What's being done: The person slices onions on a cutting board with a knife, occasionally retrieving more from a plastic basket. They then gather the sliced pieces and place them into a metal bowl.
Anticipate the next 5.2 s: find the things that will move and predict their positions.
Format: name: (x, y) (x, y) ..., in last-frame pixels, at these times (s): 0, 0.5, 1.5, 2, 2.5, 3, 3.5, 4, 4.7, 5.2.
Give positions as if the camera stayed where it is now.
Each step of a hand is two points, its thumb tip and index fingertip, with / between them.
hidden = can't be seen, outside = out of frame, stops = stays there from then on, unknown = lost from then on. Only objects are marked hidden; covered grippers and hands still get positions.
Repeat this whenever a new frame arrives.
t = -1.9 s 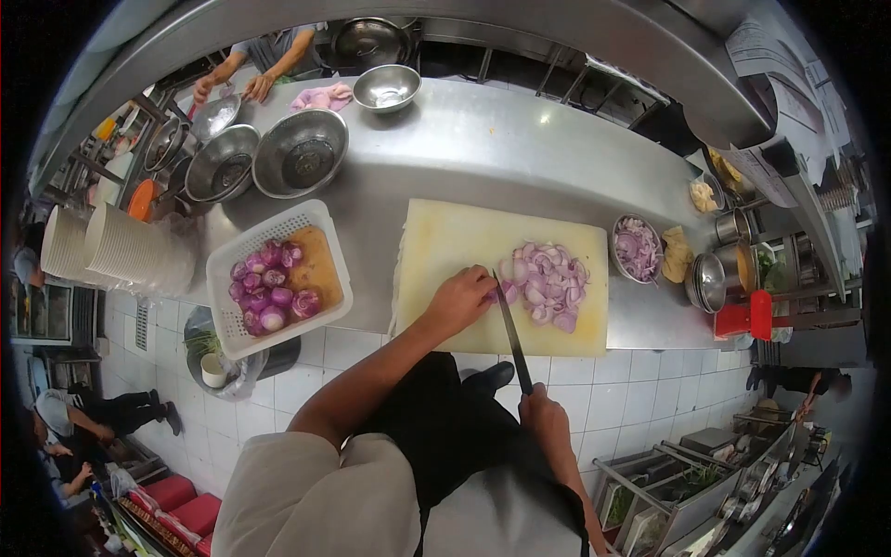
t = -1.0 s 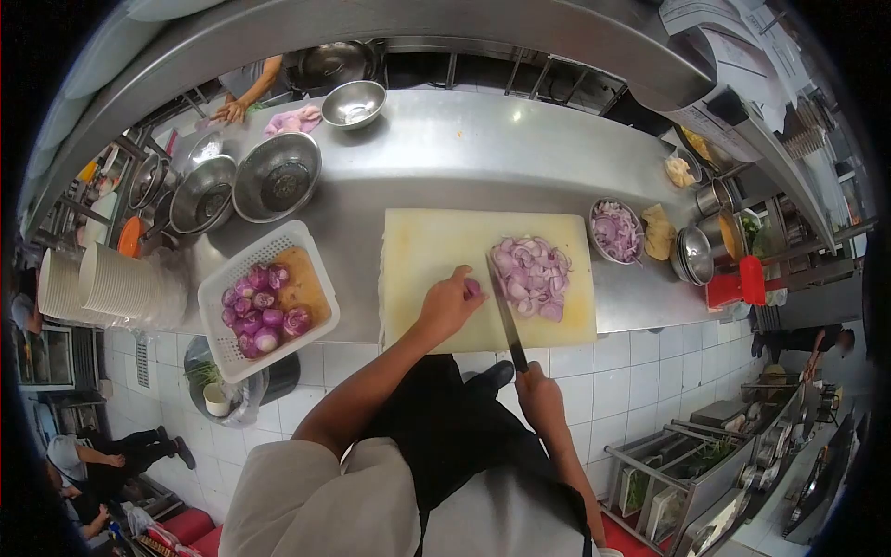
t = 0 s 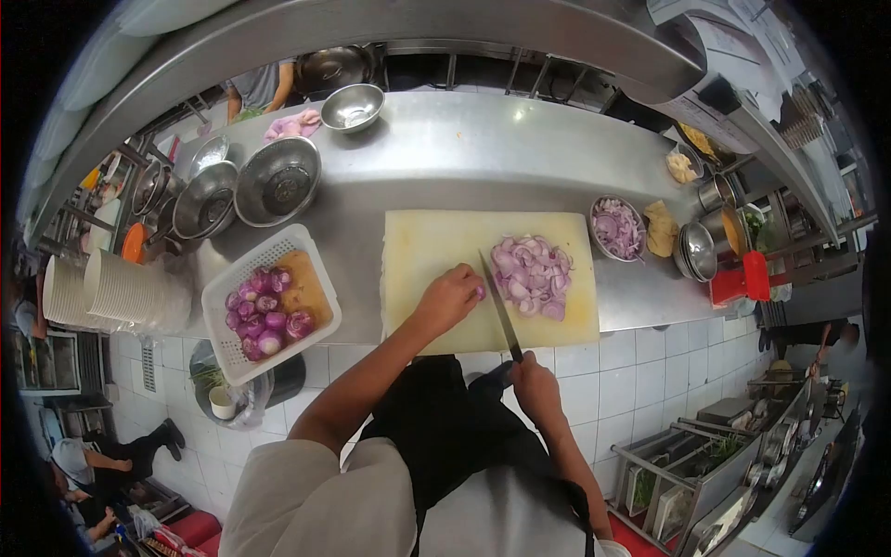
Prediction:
kitchen knife with yellow handle: (505, 322) (501, 325) (504, 321) (502, 338) (501, 333) (503, 336) (501, 334) (503, 331) (556, 336) (592, 353)
left hand: (477, 296)/(477, 288) (480, 297)/(479, 289) (477, 297)/(475, 288) (476, 298)/(476, 287) (475, 296)/(476, 287) (475, 295)/(475, 287) (474, 295)/(474, 286) (478, 292)/(476, 278) (532, 312)/(558, 305) (471, 264)/(486, 231)
right hand: (515, 366)/(524, 366) (513, 371)/(524, 370) (515, 366)/(524, 366) (513, 381)/(524, 381) (515, 378)/(525, 377) (517, 382)/(527, 381) (513, 377)/(524, 377) (519, 373)/(529, 375) (561, 372)/(582, 358) (591, 410)/(607, 404)

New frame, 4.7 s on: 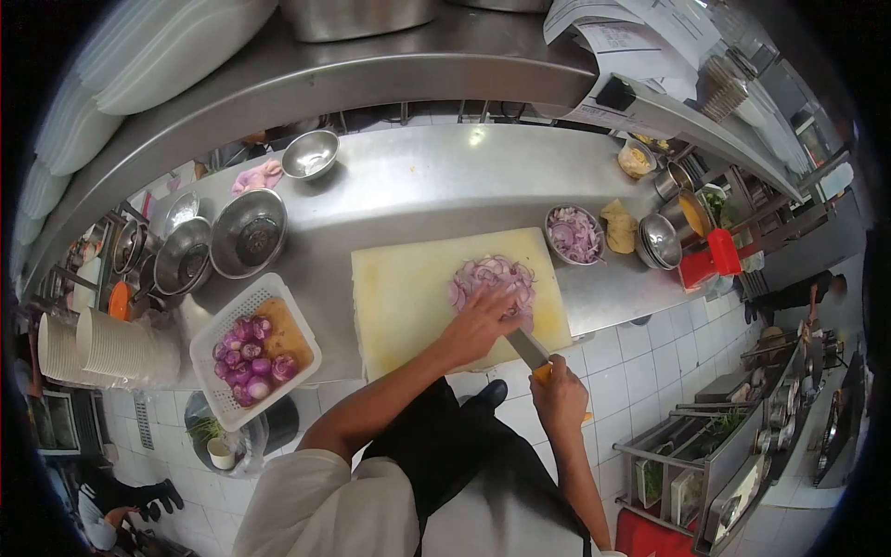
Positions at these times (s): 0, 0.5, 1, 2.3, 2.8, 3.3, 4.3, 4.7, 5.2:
kitchen knife with yellow handle: (525, 347) (562, 356) (457, 353) (460, 338) (459, 337) (475, 360) (468, 372) (466, 374) (453, 360)
peeled red onion: hidden hidden hidden hidden (378, 337) (428, 328) stops
left hand: (499, 328)/(522, 317) (434, 291)/(444, 259) (249, 335)/(241, 322) (291, 359)/(277, 339) (390, 338)/(368, 330) (431, 337)/(417, 322) (425, 323)/(417, 316) stops
right hand: (536, 379)/(553, 363) (571, 410)/(586, 402) (488, 385)/(491, 390) (485, 370)/(494, 366) (478, 379)/(488, 373) (498, 407)/(506, 400) (491, 414)/(502, 411) (488, 414)/(498, 412) (475, 398)/(484, 394)

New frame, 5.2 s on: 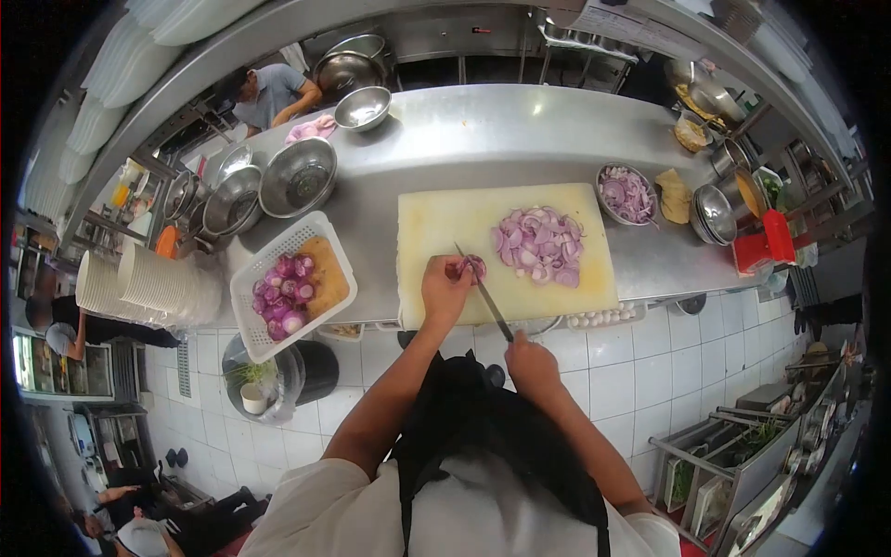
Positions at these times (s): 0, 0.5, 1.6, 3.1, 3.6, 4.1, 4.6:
kitchen knife with yellow handle: (491, 306) (499, 303) (539, 323) (518, 312) (511, 305) (522, 324) (516, 307)
peeled red onion: (469, 269) (470, 269) (466, 266) (489, 276) stops
red onion half: hidden (487, 263) (441, 230) (431, 241) stops
left hand: (466, 269)/(458, 262) (472, 279)/(467, 254) (446, 244)/(435, 223) (487, 284)/(489, 270) (488, 284)/(489, 269) unknown
right hand: (510, 349)/(520, 347) (513, 335)/(521, 337) (544, 375)/(553, 379) (534, 355)/(544, 353) (527, 345)/(535, 342) (541, 372)/(551, 370) (535, 352)/(545, 350)

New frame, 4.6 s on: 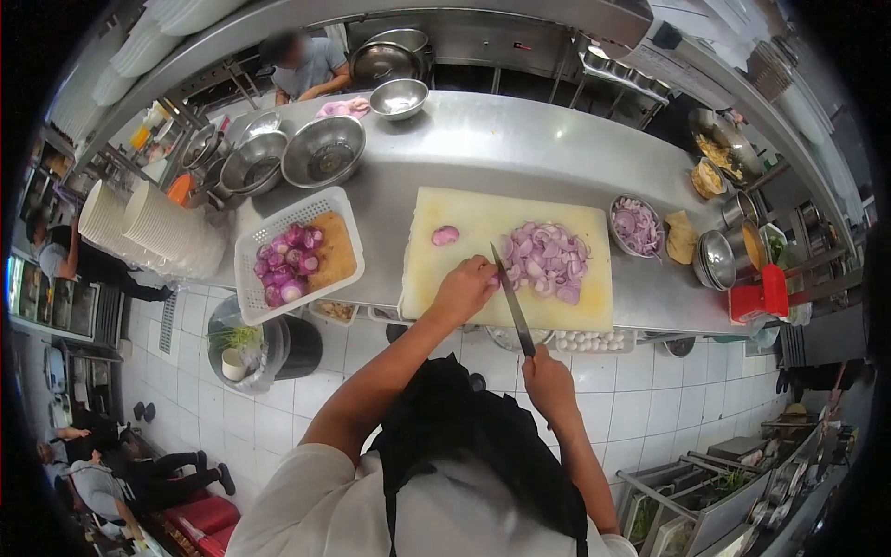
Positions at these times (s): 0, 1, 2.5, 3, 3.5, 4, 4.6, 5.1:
right hand: (528, 359)/(537, 359) (531, 368)/(541, 369) (528, 364)/(540, 364) (522, 342)/(532, 344) (520, 353)/(530, 353) (528, 366)/(538, 366) (526, 353)/(534, 352) (519, 342)/(528, 342)

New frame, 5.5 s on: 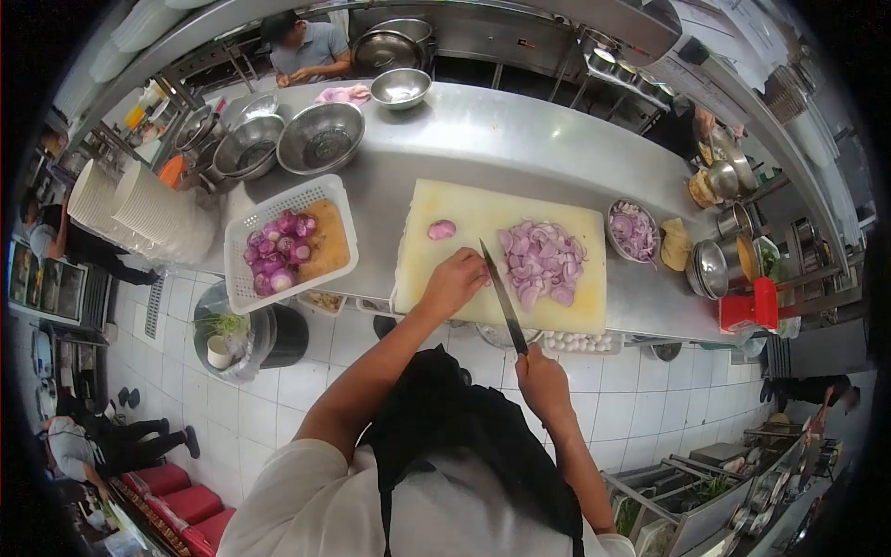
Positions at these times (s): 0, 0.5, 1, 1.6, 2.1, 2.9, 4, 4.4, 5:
kitchen knife with yellow handle: (510, 313) (507, 292) (501, 307) (505, 302) (505, 307) (494, 293) (567, 318) (551, 345) (492, 319)
red onion half: (441, 230) (441, 230) (441, 230) (441, 230) (441, 230) (441, 230) (441, 230) (450, 246) (463, 271)
left hand: (485, 278)/(484, 266) (484, 277)/(482, 267) (486, 277)/(484, 268) (484, 278)/(483, 267) (484, 276)/(483, 268) (483, 283)/(482, 262) (511, 272)/(538, 256) (470, 247)/(482, 215) (464, 279)/(465, 262)
right hand: (521, 357)/(530, 358) (518, 333)/(527, 334) (511, 349)/(520, 350) (517, 345)/(526, 345) (517, 351)/(526, 353) (503, 337)/(513, 336) (580, 368)/(599, 367) (551, 394)/(559, 392) (500, 365)/(511, 359)

